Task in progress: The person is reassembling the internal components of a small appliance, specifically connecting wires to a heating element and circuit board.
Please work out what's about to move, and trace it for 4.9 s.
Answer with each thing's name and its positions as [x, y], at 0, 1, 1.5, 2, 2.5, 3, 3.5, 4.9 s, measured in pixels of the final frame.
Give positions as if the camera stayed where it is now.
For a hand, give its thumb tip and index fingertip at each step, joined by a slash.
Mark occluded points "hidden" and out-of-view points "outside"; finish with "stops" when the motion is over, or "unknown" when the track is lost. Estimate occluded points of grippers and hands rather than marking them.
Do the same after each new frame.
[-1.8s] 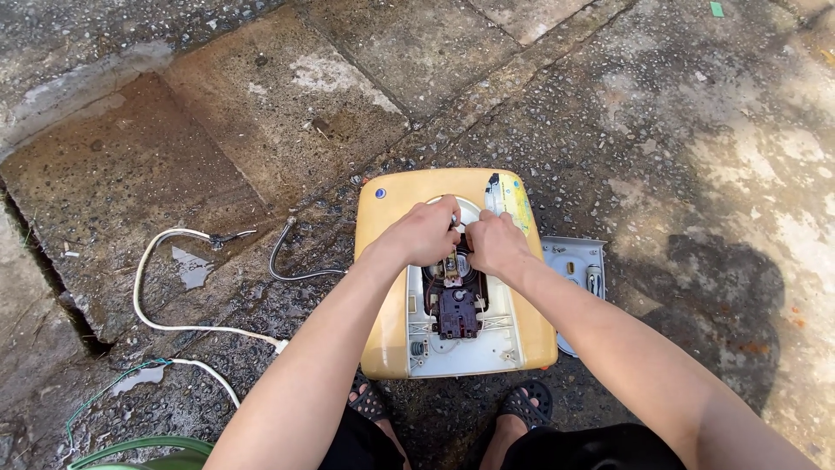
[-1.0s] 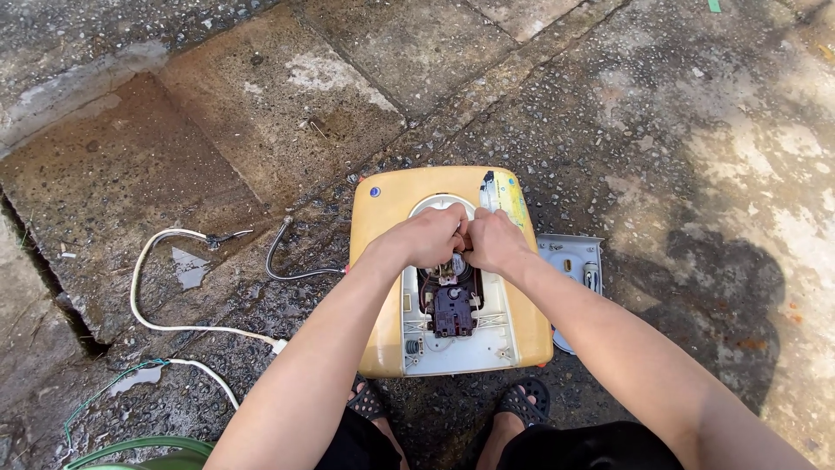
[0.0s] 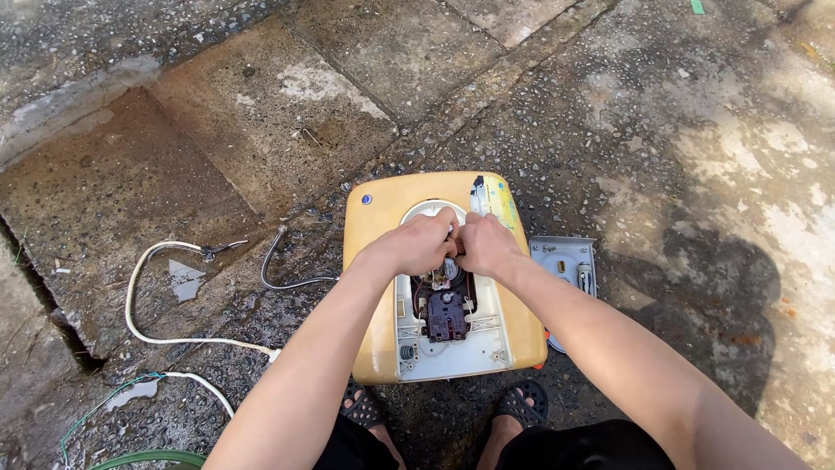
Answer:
small screwdriver: hidden hidden [446, 229] [453, 229] [460, 228] [451, 234] [452, 235] [428, 214]
left hand: [450, 245]/[448, 236] [453, 245]/[447, 238] [454, 239]/[448, 236] [454, 250]/[451, 250] [463, 250]/[455, 232] [452, 246]/[447, 243] [452, 247]/[449, 245] [431, 207]/[424, 199]
right hand: [462, 260]/[466, 252] [462, 262]/[466, 252] [463, 260]/[466, 254] [455, 261]/[467, 243] [455, 263]/[469, 247] [460, 263]/[469, 253] [461, 264]/[467, 246] [442, 269]/[442, 266]

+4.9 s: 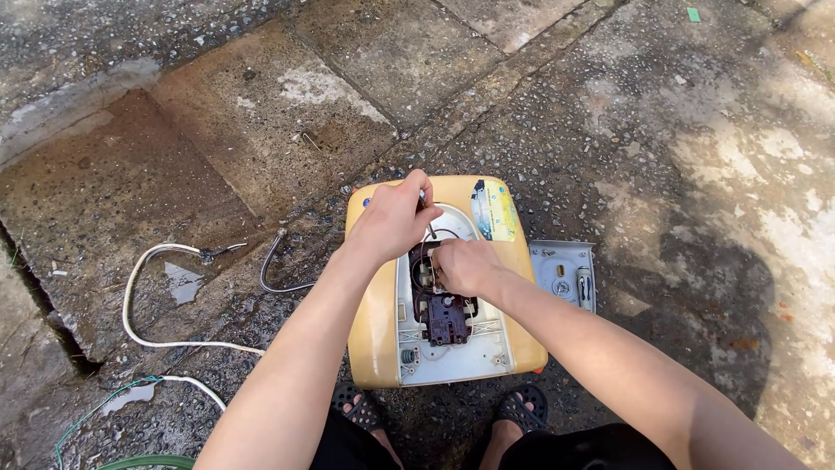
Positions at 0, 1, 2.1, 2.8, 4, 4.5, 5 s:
small screwdriver: [428, 219] [429, 223] [423, 194] hidden hidden hidden hidden
left hand: [431, 212]/[424, 205] [436, 217]/[429, 210] [429, 201]/[425, 195] [417, 281]/[418, 272] [421, 262]/[410, 254] [430, 259]/[414, 257] [430, 253]/[411, 254]

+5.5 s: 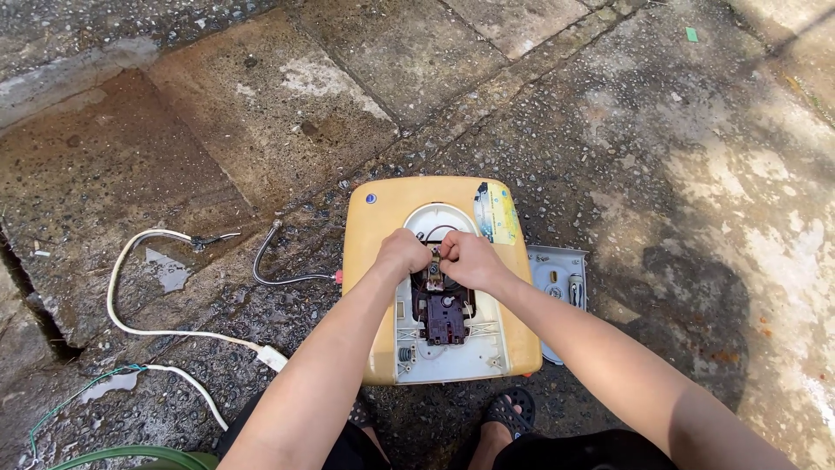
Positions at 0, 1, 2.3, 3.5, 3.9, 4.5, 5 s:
right hand: [443, 267]/[443, 258] [444, 269]/[443, 262] [455, 260]/[459, 260] [446, 282]/[442, 278] [444, 275]/[443, 271] [446, 274]/[440, 261] [445, 280]/[444, 262]

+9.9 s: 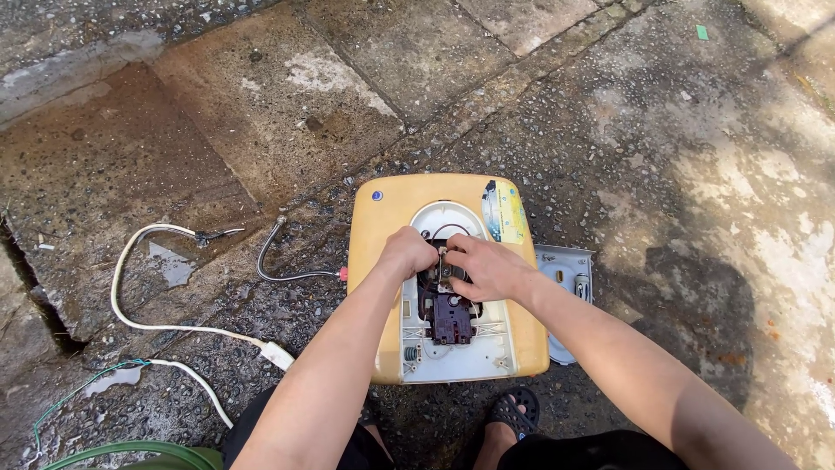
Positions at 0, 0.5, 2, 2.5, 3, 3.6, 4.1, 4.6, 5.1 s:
right hand: [453, 281]/[452, 269] [450, 282]/[447, 264] [542, 233]/[574, 97] [509, 186]/[530, 125] [453, 242]/[451, 232] [470, 280]/[450, 262] [461, 269]/[456, 247] [461, 262]/[457, 250] [447, 277]/[448, 267]

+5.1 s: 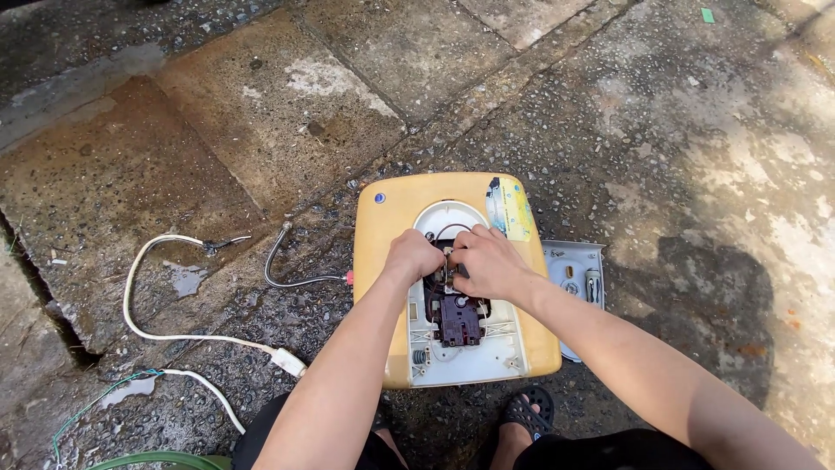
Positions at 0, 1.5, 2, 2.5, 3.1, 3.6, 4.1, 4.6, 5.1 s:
thin dark red wire: [454, 225] [454, 225] [454, 225] [457, 227] [471, 234] [473, 237] [495, 242] [453, 225] [453, 225]
left hand: [440, 262]/[424, 250] [442, 259]/[423, 250] [442, 259]/[423, 250] [442, 248]/[429, 246] [463, 227]/[456, 242] [464, 241]/[457, 252] [490, 245]/[481, 243] [432, 240]/[421, 243] [432, 258]/[427, 247]
right hand: [457, 278]/[457, 268] [454, 280]/[458, 262] [453, 279]/[458, 264] [472, 273]/[479, 265] [468, 260]/[477, 251] [469, 257]/[479, 253] [476, 261]/[480, 251] [456, 277]/[453, 269] [454, 277]/[452, 268]

